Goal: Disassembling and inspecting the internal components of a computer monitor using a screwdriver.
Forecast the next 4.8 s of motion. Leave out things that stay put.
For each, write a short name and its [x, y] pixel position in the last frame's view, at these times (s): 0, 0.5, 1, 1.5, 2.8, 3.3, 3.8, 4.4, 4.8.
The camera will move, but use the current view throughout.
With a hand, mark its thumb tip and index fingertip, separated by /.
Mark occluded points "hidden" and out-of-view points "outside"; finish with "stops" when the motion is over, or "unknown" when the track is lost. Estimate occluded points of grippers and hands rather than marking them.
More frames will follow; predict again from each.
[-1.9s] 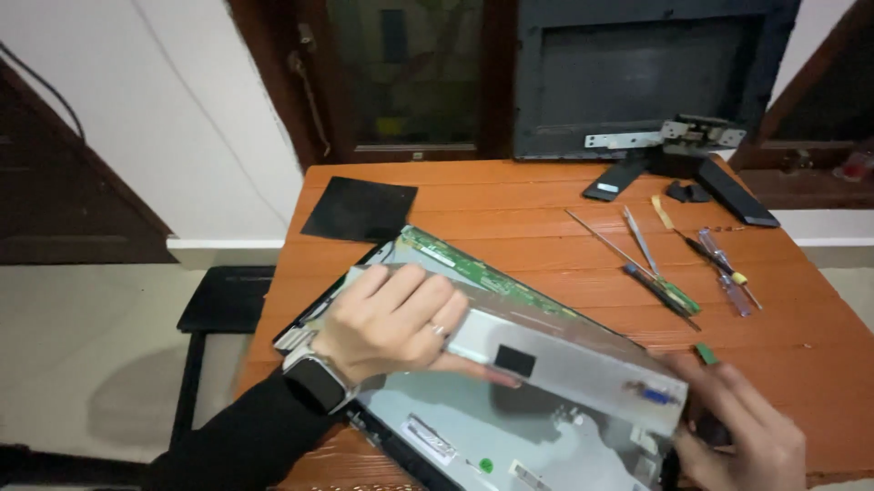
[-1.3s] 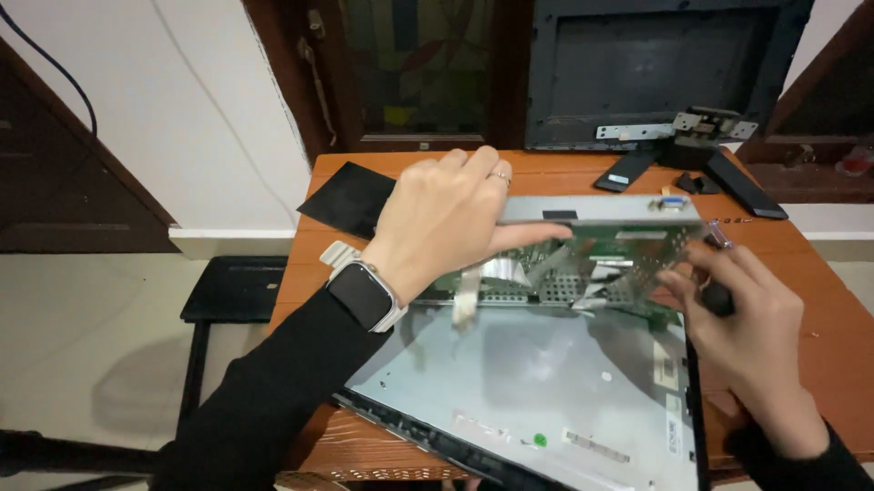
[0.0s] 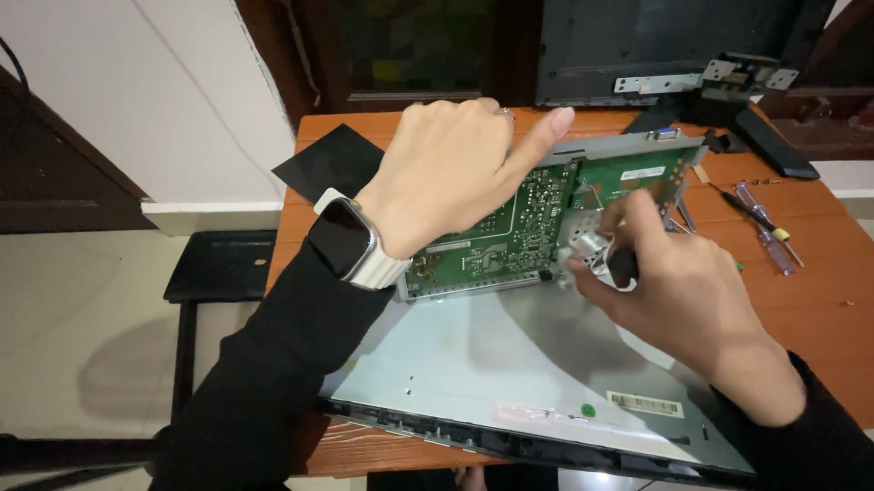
black-handled screwdriver: [623, 262] [663, 232] [668, 244] [796, 233] [652, 226] [658, 218] [645, 221] [643, 218] [657, 218]
left hand: [564, 125]/[470, 178] [571, 136]/[476, 182] [568, 141]/[475, 187] [563, 129]/[475, 187] [530, 116]/[478, 179] [534, 125]/[480, 184] [529, 130]/[481, 191] [487, 141]/[489, 190] [533, 126]/[485, 191]
right hand: [575, 274]/[618, 239] [620, 237]/[629, 218] [650, 241]/[648, 237] [744, 215]/[758, 227] [668, 249]/[690, 231] [649, 228]/[684, 200] [636, 233]/[662, 209] [614, 261]/[664, 211] [677, 239]/[690, 236]

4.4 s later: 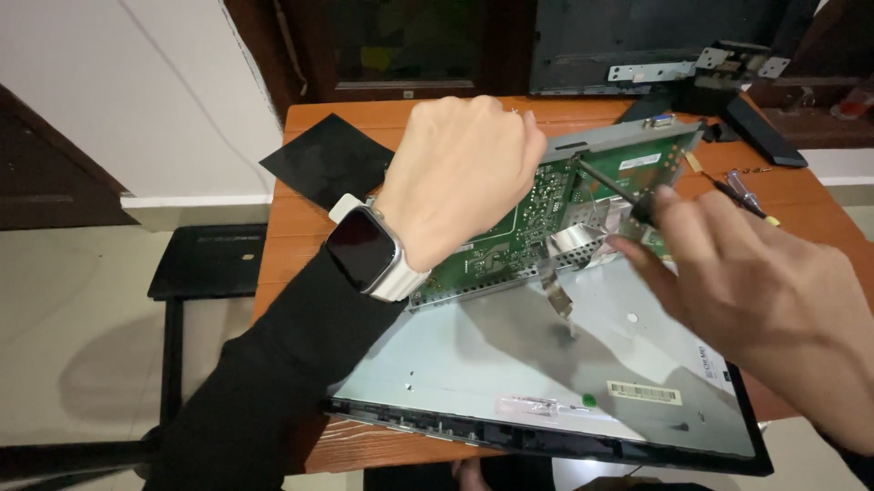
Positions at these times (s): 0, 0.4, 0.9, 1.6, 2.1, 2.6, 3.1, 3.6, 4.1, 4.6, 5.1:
black-handled screwdriver: [646, 209] [661, 209] [666, 213] [675, 212] [667, 223] [649, 223] [647, 227] [662, 207] [671, 211] stops
left hand: [488, 131]/[491, 182] [536, 116]/[486, 183] [540, 116]/[485, 182] [542, 117]/[486, 186] [540, 118]/[486, 184] [544, 117]/[487, 186] [546, 118]/[490, 186] [541, 119]/[488, 187] [542, 120]/[487, 188] [570, 187]/[485, 182] [583, 178]/[490, 189]
right hand: [616, 253]/[668, 202] [681, 230]/[694, 227] [676, 251]/[744, 161] [711, 252]/[768, 194] [688, 255]/[740, 227] [661, 297]/[678, 265] [654, 292]/[702, 266] [683, 279]/[712, 255] [726, 258]/[740, 256] [714, 265]/[750, 274] [715, 272]/[755, 286]

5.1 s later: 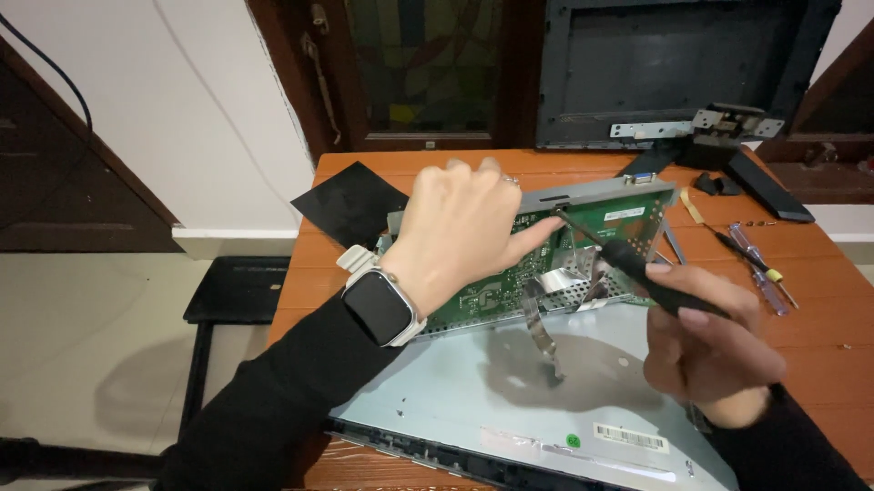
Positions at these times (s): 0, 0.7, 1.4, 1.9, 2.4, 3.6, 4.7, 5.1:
black-handled screwdriver: [630, 261] [635, 255] [636, 258] [636, 257] [638, 257] [632, 268] [650, 265] [649, 264]
right hand: [672, 314]/[702, 328] [671, 304]/[723, 310] [668, 278]/[698, 276] [681, 297]/[680, 293] [676, 298]/[686, 298] [674, 326]/[716, 335] [681, 305]/[734, 290] [693, 297]/[729, 291]

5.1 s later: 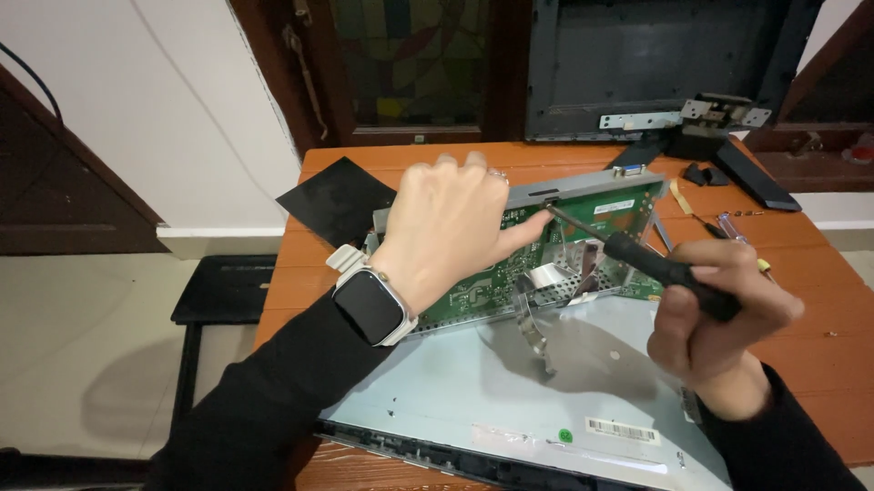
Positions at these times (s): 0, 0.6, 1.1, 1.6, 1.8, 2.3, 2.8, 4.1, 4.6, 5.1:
black-handled screwdriver: [639, 258] [667, 273] [674, 271] [643, 264] [632, 261] [604, 255] [604, 247] outside outside outside
small screw: [549, 206] [549, 206] [549, 212] [549, 218] [550, 221] [549, 222] [548, 222] outside hidden hidden
left hand: [552, 218]/[467, 228] [555, 217]/[467, 231] [555, 218]/[469, 228] [552, 228]/[471, 224] [548, 224]/[473, 220] [547, 223]/[475, 218] [546, 220]/[475, 217] [543, 228]/[446, 222] stops
right hand: [683, 290]/[719, 284] [721, 310]/[769, 296] [634, 237]/[641, 226] [581, 224]/[566, 215] [563, 234]/[558, 218] [553, 264]/[566, 238] [550, 235]/[560, 223] outside [870, 386]/outside outside

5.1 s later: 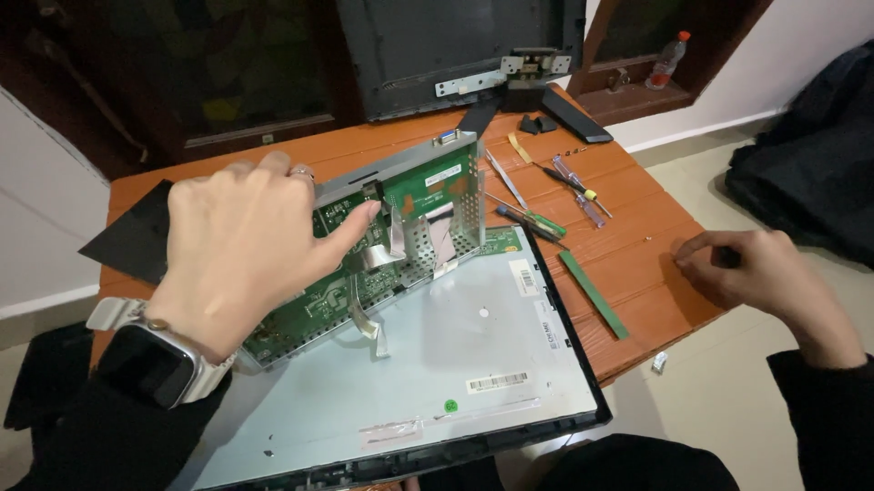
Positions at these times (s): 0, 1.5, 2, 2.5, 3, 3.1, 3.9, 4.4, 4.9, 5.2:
black-handled screwdriver: [725, 256] hidden [440, 241] [429, 230] [476, 228] [474, 236] [459, 273] [458, 294] [446, 304] [439, 309]
left hand: [375, 205]/[279, 231] [346, 227]/[288, 215] [334, 263]/[291, 205] [337, 261]/[288, 210] [320, 269]/[285, 187] [331, 279]/[285, 186] [316, 265]/[283, 187] [307, 251]/[282, 184] [320, 251]/[281, 186] [320, 250]/[281, 186]

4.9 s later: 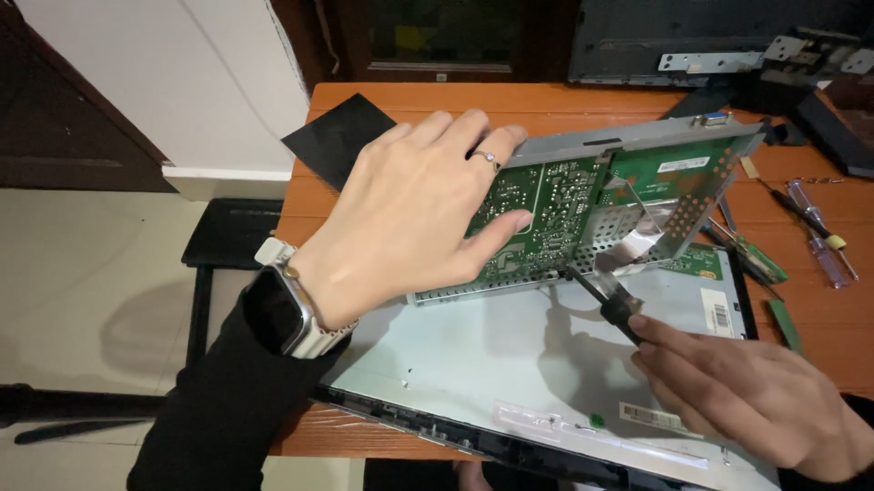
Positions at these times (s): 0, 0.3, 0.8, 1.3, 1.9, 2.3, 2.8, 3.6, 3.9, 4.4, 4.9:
right hand: [664, 402]/[640, 347] [648, 406]/[643, 351] [653, 404]/[639, 357] [621, 390]/[664, 371] [618, 342]/[648, 377] [612, 343]/[645, 368] [629, 339]/[639, 350] [622, 341]/[650, 357] [626, 354]/[634, 338] [610, 340]/[635, 350] [602, 345]/[637, 343]

